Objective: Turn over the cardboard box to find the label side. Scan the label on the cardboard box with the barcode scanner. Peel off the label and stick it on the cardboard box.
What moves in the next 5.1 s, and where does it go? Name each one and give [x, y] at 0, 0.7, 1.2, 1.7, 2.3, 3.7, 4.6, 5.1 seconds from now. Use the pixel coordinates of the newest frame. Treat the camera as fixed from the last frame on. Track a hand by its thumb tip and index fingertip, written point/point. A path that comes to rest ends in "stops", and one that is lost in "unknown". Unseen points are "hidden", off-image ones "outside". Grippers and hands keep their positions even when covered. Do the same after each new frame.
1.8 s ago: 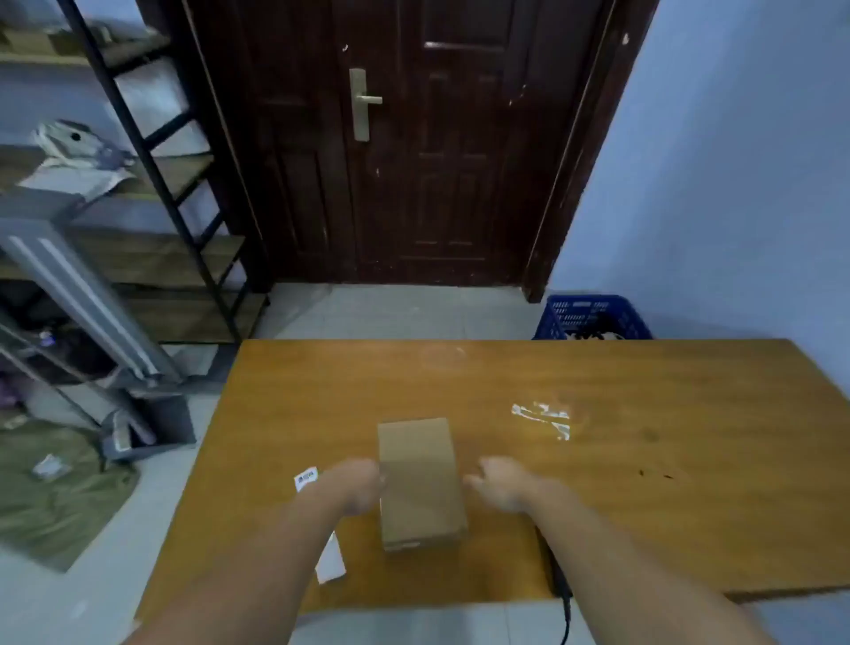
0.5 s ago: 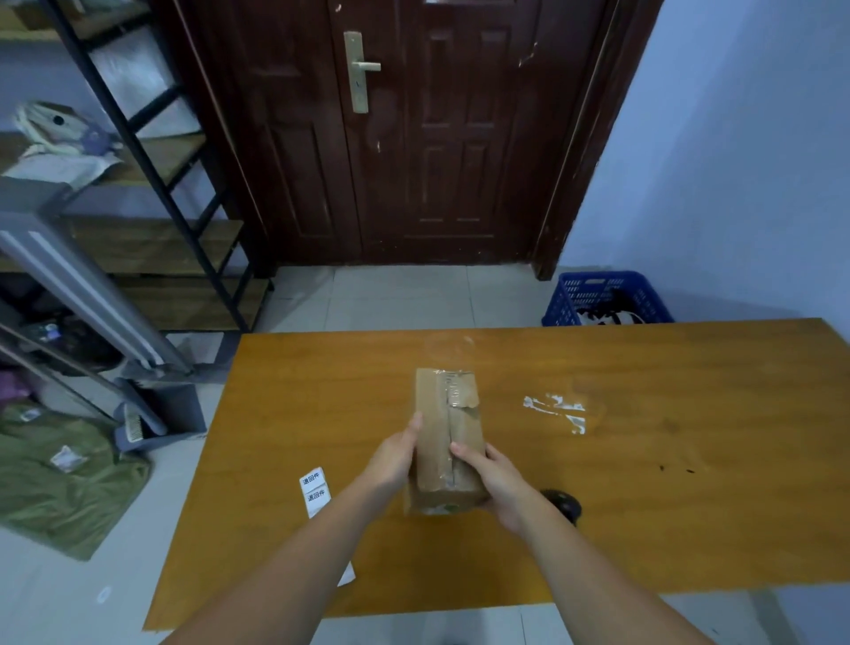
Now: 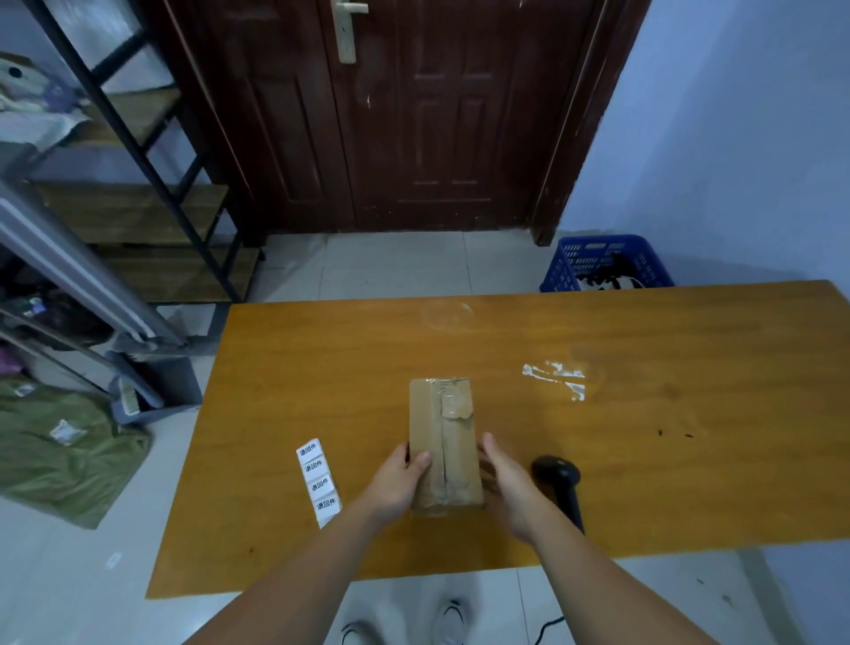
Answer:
brown cardboard box: [444, 444] [428, 443] [433, 462] stops
black barcode scanner: [562, 488] [562, 488] [562, 488] [563, 493] [488, 442] [555, 489] [543, 481] [543, 481]
left hand: [429, 450]/[421, 441] [429, 455]/[396, 435] [425, 472]/[410, 466] [426, 471]/[408, 463] [426, 474]/[407, 470] [425, 474]/[408, 468] [335, 522]/[323, 483] [328, 519]/[316, 476]
right hand: [475, 442]/[471, 446] [445, 450]/[463, 443] [464, 470]/[474, 451] [543, 507]/[575, 501] [475, 453]/[480, 459] [543, 504]/[552, 512] [357, 503]/[358, 461] [327, 516]/[335, 497]

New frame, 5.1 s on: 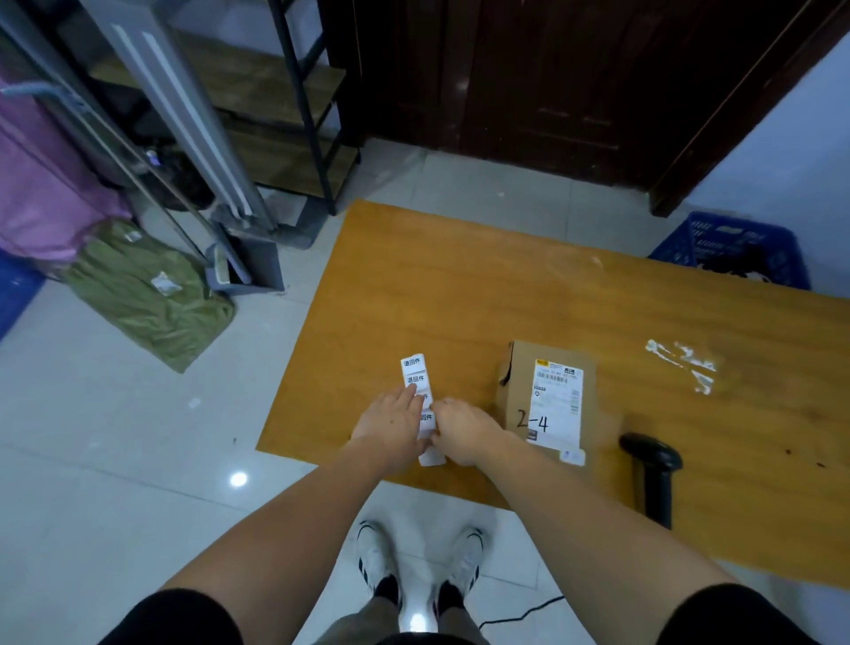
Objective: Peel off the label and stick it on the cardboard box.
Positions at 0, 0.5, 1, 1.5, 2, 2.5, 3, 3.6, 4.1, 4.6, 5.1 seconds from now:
brown cardboard box: [547, 410] [547, 410] [547, 410] [547, 410] [547, 410] [547, 410] [547, 410] [547, 410] [547, 410] [549, 414] [571, 357]
white strip of labels: [422, 407] [420, 408] [411, 384] [408, 372] stops
small white printed sticker: [426, 422] [424, 422] [440, 394] [521, 369] [550, 368] [533, 351] [526, 348] [530, 349] [531, 352] [528, 351] [543, 283]
left hand: [430, 432]/[420, 390] [421, 443]/[416, 391] [411, 400]/[409, 375] [516, 370]/[510, 377] [545, 367]/[541, 381] [527, 344]/[516, 357] [525, 343]/[507, 358] [524, 354]/[503, 367] [520, 366]/[505, 372] [550, 412]/[510, 398] [570, 350]/[514, 345]
right hand: [432, 430]/[436, 414] [429, 419]/[426, 403] [455, 388]/[455, 387] [520, 387]/[530, 377] [556, 376]/[562, 378] [537, 356]/[550, 358] [539, 343]/[555, 350] [532, 355]/[547, 355] [564, 355]/[570, 352] [560, 423]/[562, 426] [589, 359]/[589, 370]

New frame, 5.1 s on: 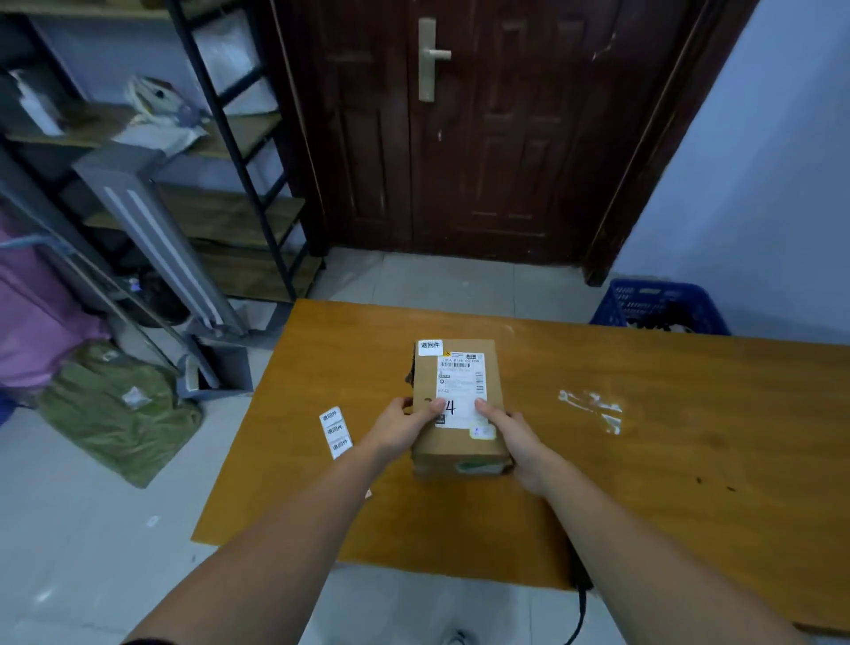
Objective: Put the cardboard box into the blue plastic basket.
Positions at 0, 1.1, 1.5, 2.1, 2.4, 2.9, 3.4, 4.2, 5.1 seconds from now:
brown cardboard box: [457, 406] outside outside outside outside outside outside outside outside
small white printed sticker: [429, 347] outside outside outside outside outside outside outside outside
left hand: [448, 397]/[418, 403] outside outside outside outside outside outside outside outside
right hand: [470, 405]/[486, 418] outside outside outside outside outside outside outside outside

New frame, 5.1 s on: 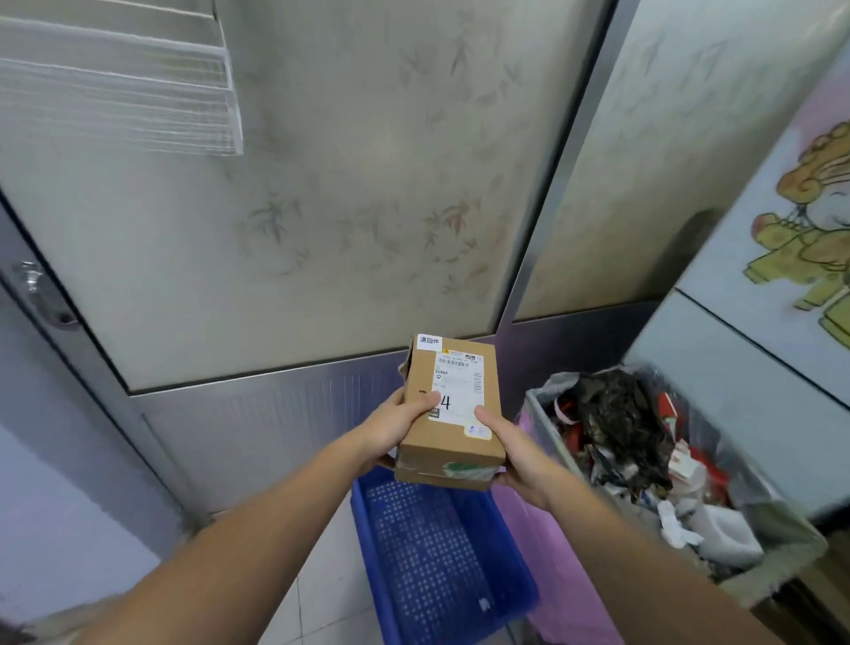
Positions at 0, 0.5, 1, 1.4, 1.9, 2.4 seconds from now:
brown cardboard box: [450, 411] [455, 414] [429, 475] [423, 523] [412, 524] [386, 503]
small white printed sticker: [429, 342] [428, 373] [408, 448] [407, 498] [396, 505] [370, 486]
left hand: [439, 390]/[429, 393] [451, 402]/[437, 418] [426, 474]/[420, 479] [419, 524]/[416, 525] [405, 529]/[399, 531] [384, 513]/[373, 521]
right hand: [472, 411]/[462, 420] [470, 414]/[472, 421] [440, 480]/[441, 482] [435, 528]/[439, 528] [428, 531]/[430, 531] [402, 515]/[404, 512]

